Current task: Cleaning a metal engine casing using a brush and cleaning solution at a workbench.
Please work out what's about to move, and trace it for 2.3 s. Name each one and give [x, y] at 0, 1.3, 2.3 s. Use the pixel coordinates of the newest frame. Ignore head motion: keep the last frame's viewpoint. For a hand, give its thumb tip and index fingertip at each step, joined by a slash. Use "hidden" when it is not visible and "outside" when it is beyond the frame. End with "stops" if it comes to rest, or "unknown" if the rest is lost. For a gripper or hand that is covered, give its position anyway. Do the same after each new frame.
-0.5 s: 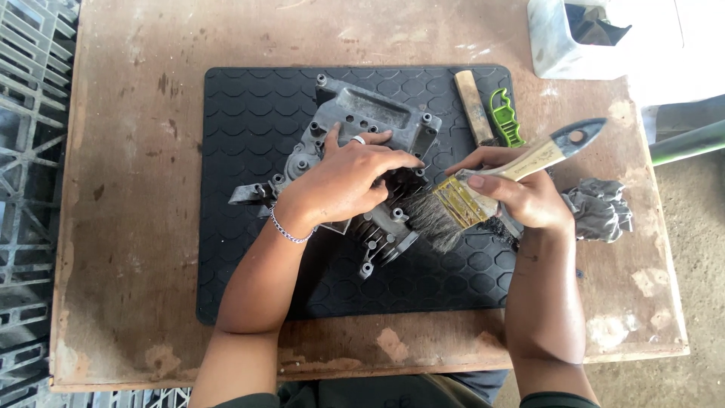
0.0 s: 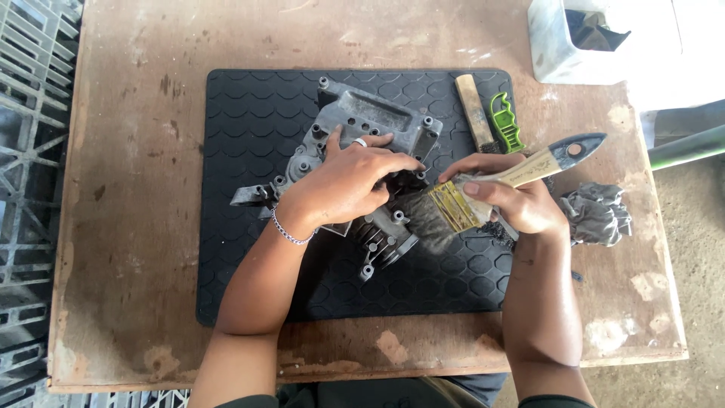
wide paintbrush with wooden handle: [496, 190] [496, 191] [484, 175]
right hand: [471, 185]/[448, 174] [476, 186]/[450, 181] [470, 170]/[449, 156]

